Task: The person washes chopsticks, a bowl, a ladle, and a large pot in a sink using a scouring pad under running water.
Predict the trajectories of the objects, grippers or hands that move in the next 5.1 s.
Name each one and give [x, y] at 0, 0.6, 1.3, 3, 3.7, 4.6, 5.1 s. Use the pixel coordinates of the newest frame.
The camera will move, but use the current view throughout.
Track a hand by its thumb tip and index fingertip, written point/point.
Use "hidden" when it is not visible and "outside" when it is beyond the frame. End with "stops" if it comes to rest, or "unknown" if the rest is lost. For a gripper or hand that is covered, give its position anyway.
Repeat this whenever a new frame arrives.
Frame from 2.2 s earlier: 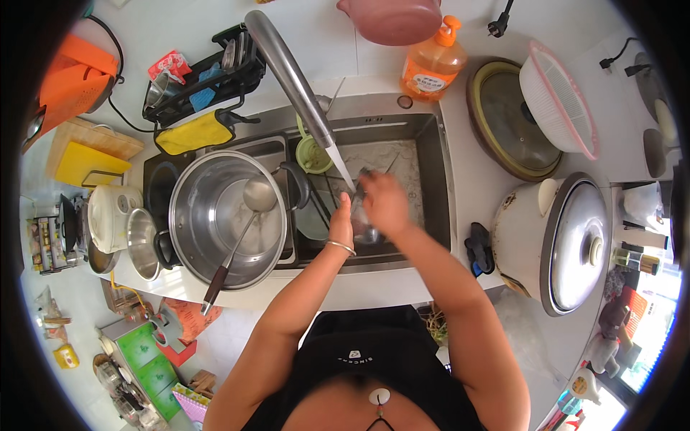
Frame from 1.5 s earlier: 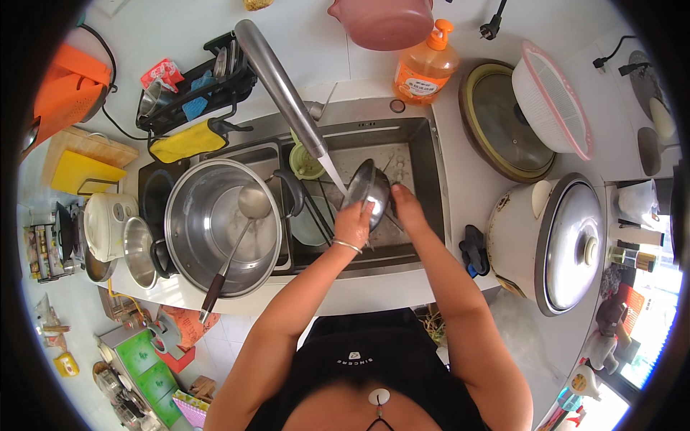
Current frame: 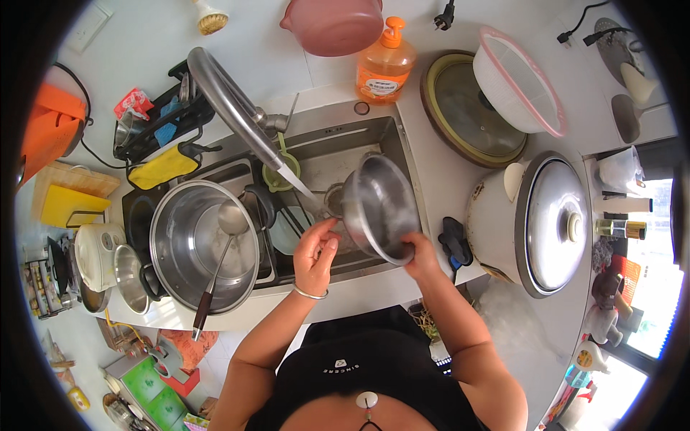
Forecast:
small stainless steel bowl: [381, 209] [432, 187] stops
bunch of black chopsticks: [293, 220] [297, 226] [310, 248] [330, 249] [328, 229] [341, 197] [328, 195]
left hand: [336, 243]/[333, 223] [316, 240]/[292, 234] [311, 239]/[313, 238] [334, 222]/[341, 240] [333, 241]/[335, 250] [340, 208]/[334, 211] [333, 163]/[336, 161]
right hand: [403, 231]/[399, 230] [438, 223]/[436, 220] [357, 194]/[352, 189] [329, 186]/[322, 188] [332, 183]/[323, 188] [352, 159]/[346, 154] [336, 162]/[328, 162]

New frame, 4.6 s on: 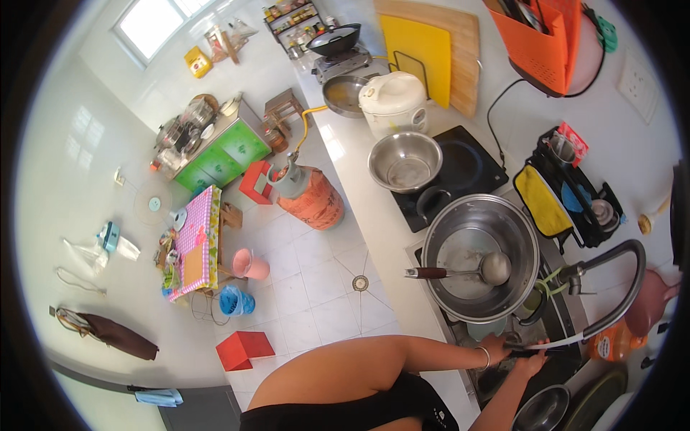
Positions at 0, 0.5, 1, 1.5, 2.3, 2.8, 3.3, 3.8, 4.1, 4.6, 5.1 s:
bunch of black chopsticks: [520, 351] [522, 342] [524, 332] [484, 359] [476, 348] [477, 346] [479, 351] [474, 351] [519, 313] [552, 244] outside
left hand: [508, 352]/[502, 345] [544, 334]/[541, 333] [536, 339]/[537, 341] [508, 345]/[513, 345] [500, 351]/[488, 362] [498, 354]/[492, 360] [492, 364]/[489, 367] [503, 354]/[493, 365] [519, 332]/[520, 333] [579, 274]/[579, 272] outside
right hand: [545, 345]/[547, 338] [550, 340]/[542, 328] [528, 337]/[528, 325] [524, 336]/[519, 334] [514, 329]/[508, 324] [521, 331]/[516, 322] [541, 352]/[522, 338] [530, 326]/[523, 320] [534, 334]/[527, 326] [505, 359]/[502, 358] [484, 376]/[487, 374]

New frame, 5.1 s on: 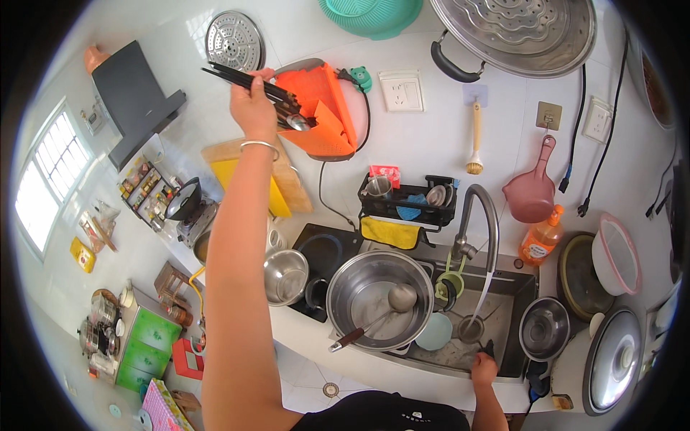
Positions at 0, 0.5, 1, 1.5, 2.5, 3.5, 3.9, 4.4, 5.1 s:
bunch of black chopsticks: [252, 84] [278, 100] [262, 98] stops
pale green ceramic bowl: [433, 331] [433, 331] [433, 331] [440, 331] [456, 334] [447, 325] [464, 325] [472, 327] [471, 323]
dark scouring pad: [487, 348] [487, 348] [487, 348] [487, 348] [486, 344] [439, 342] [450, 339] [465, 337] [454, 335]
left hand: [258, 79]/[260, 74] [281, 65]/[270, 81] [350, 238]/[353, 220] [424, 384]/[427, 379] [439, 348]/[437, 352] [429, 337]/[427, 332] [447, 319]/[448, 325] [456, 320]/[454, 326] [451, 322]/[449, 325]
right hand: [477, 359]/[477, 356] [477, 359]/[477, 360] [454, 354]/[453, 351] [436, 357]/[438, 356] [474, 357]/[482, 344] [439, 351]/[436, 335] [447, 350]/[446, 338] [466, 350]/[464, 341] [447, 343]/[448, 334]

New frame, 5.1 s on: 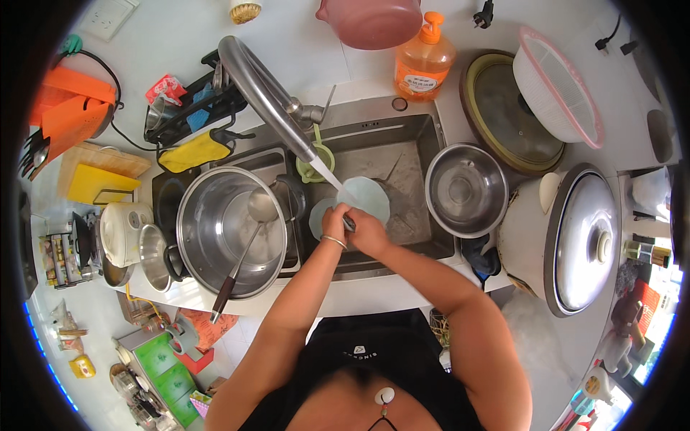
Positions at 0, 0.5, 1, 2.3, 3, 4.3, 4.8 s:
pale green ceramic bowl: [363, 203] [367, 206] [367, 213] [371, 194] [373, 211] [381, 220] [477, 195]
pale green ceramic bowl: [320, 218] [320, 218] [320, 218] [320, 218] [320, 218] [332, 219] [336, 220]
dark scouring pad: [349, 223] [361, 219] [366, 219] hidden [414, 225] stops
left hand: [342, 203]/[346, 205] [351, 203]/[352, 207] [353, 208]/[355, 215] [364, 195]/[364, 199] [359, 231]/[366, 210] [336, 226]/[337, 234] [331, 231]/[329, 232]
right hand: [348, 232]/[345, 220] [372, 231]/[366, 222] [380, 231]/[368, 224] [361, 223]/[363, 217] [395, 239]/[379, 221] [403, 235]/[396, 223] [460, 219]/[465, 220]

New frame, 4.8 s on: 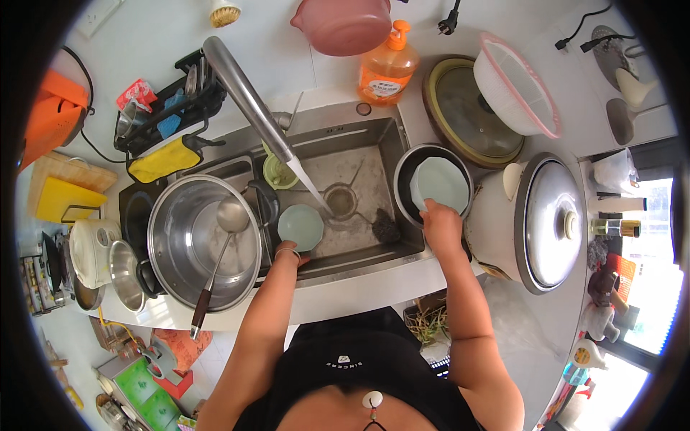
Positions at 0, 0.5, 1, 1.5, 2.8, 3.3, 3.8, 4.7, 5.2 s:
pale green ceramic bowl: [300, 228] [323, 216] [319, 214] [308, 228] [317, 232] [317, 213] [332, 217] [326, 211] [331, 218]
dark scouring pad: [386, 227] [386, 227] [379, 219] [380, 157] [400, 61] [314, 232] [330, 226] [326, 222] [339, 219]
left hand: [295, 241]/[293, 242] [310, 231]/[310, 225] [310, 226]/[301, 213] [304, 233]/[295, 227] [311, 236]/[305, 234] [308, 220]/[299, 217] [313, 213]/[316, 217] stops
right hand: [424, 213]/[429, 213] [390, 224]/[386, 219] [373, 224]/[375, 215] [415, 154]/[380, 134] [403, 27]/[392, 35] [313, 244]/[307, 226] [334, 242]/[325, 233] [331, 238]/[326, 229] [337, 239]/[331, 230]

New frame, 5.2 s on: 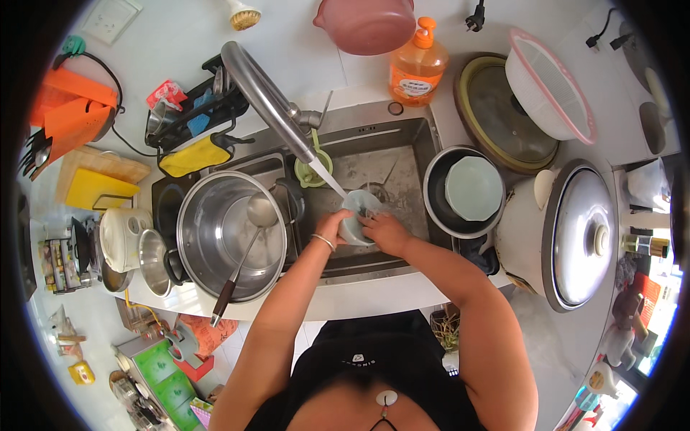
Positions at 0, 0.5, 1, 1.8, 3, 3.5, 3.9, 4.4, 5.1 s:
pale green ceramic bowl: [360, 217] [360, 212] [368, 230] [360, 223] [350, 201] [376, 212] [362, 196] [361, 226] [370, 200]
dark scouring pad: [369, 219] [360, 222] hidden hidden [408, 228] stops
left hand: [346, 209]/[349, 216] [349, 209]/[350, 216] [347, 203]/[363, 208] [344, 230]/[355, 223] [334, 212]/[349, 213] [366, 192]/[361, 195] [344, 196]/[370, 197] [351, 236]/[358, 225] [358, 206]/[356, 200]
right hand: [366, 238]/[360, 229] [359, 237]/[358, 228] [382, 225]/[374, 214] [377, 199]/[369, 199] [365, 184]/[360, 184] [360, 229]/[364, 229] [364, 214]/[361, 209] [362, 243]/[364, 242] [372, 230]/[374, 231]

